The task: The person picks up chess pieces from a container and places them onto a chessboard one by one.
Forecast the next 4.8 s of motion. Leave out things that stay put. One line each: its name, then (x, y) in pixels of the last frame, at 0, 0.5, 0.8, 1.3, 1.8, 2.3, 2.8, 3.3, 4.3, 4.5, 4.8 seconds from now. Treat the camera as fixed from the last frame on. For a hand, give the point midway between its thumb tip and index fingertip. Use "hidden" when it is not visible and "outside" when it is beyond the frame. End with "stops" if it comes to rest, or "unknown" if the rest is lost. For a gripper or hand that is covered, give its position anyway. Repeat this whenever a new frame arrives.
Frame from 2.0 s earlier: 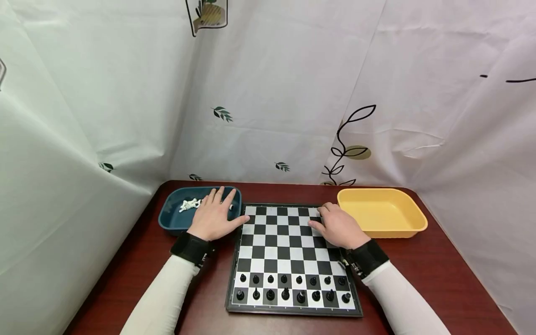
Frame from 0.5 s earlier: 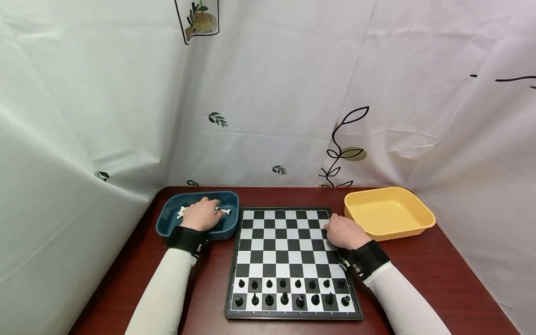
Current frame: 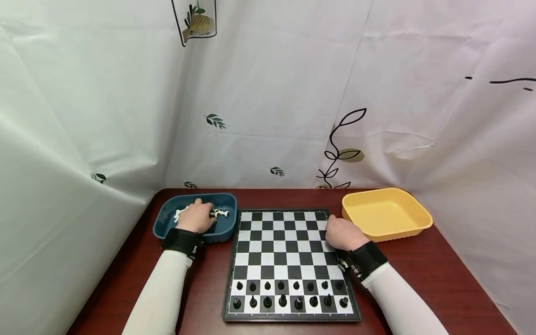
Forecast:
white chess pawn: hidden hidden hidden hidden hidden hidden (209, 208) (210, 205) (221, 199) (232, 200) (262, 210)
left hand: (213, 215) (211, 217) (209, 217) (205, 217) (205, 216) (206, 211) (208, 208) (209, 207) (219, 201) (232, 201) (264, 210)

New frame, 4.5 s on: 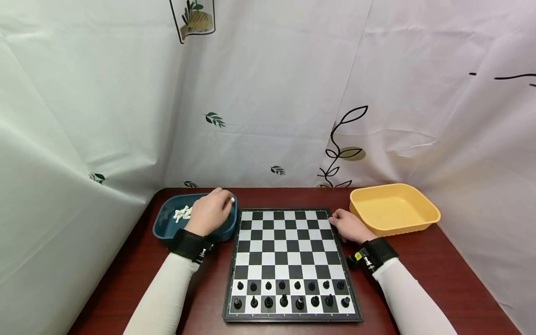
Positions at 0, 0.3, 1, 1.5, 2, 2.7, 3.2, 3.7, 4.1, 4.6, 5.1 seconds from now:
white chess pawn: (232, 199) (263, 209) (292, 213) hidden hidden hidden hidden (327, 222) stops
left hand: (232, 201) (264, 209) (300, 216) (313, 223) (323, 225) (328, 226) (329, 225) (329, 224) (330, 225) (321, 218) (298, 202)

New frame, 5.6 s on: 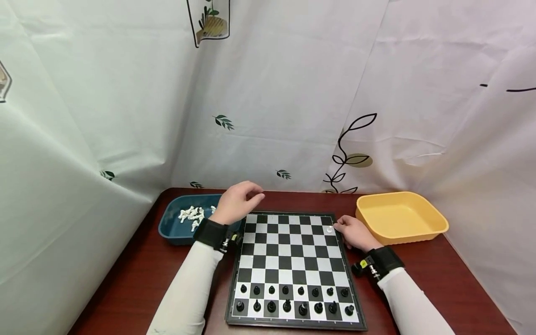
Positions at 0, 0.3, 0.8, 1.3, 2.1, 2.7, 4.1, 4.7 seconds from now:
left hand: (265, 196) (242, 193) (227, 196) (212, 192) (191, 207) (198, 215) (194, 215) (195, 209)

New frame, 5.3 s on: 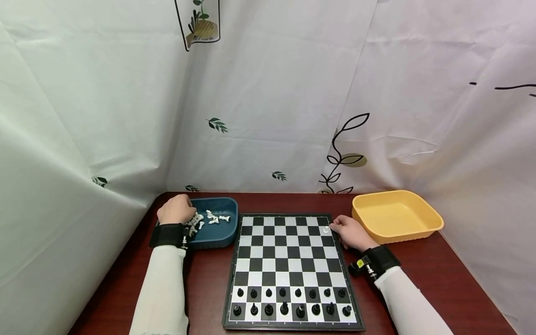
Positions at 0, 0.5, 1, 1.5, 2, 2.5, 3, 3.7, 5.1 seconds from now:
white chess rook: hidden hidden (200, 195) (211, 191) (225, 192) (237, 195) (251, 197) (275, 208) (309, 213)
left hand: (186, 214) (187, 209) (199, 196) (211, 191) (226, 191) (238, 193) (254, 197) (279, 207) (314, 213)

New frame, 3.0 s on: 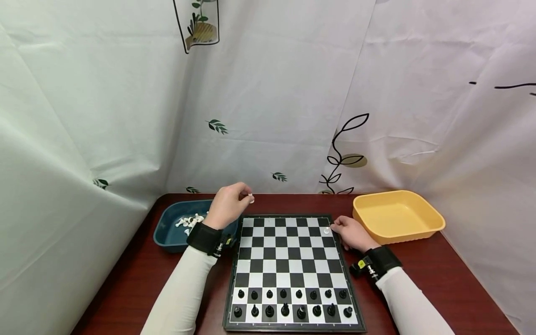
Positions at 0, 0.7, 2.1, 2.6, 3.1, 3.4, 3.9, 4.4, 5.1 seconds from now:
white chess rook: (251, 198) (275, 208) (309, 214) (316, 217) (320, 219) stops
left hand: (254, 198) (280, 208) (314, 213) (321, 217) (325, 218) (327, 218) (327, 219) (327, 219) (320, 210)

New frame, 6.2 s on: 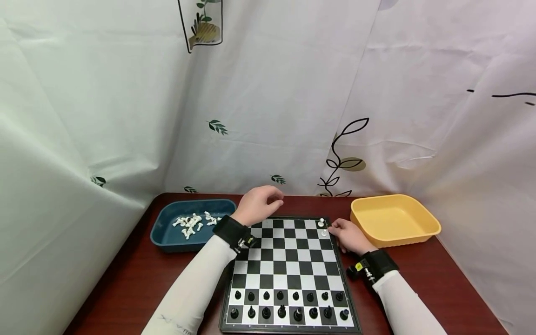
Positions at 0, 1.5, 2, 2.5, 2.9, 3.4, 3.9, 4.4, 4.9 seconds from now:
left hand: (285, 202) (222, 192) (210, 198) (202, 202) (202, 207) (207, 210) (208, 216) stops

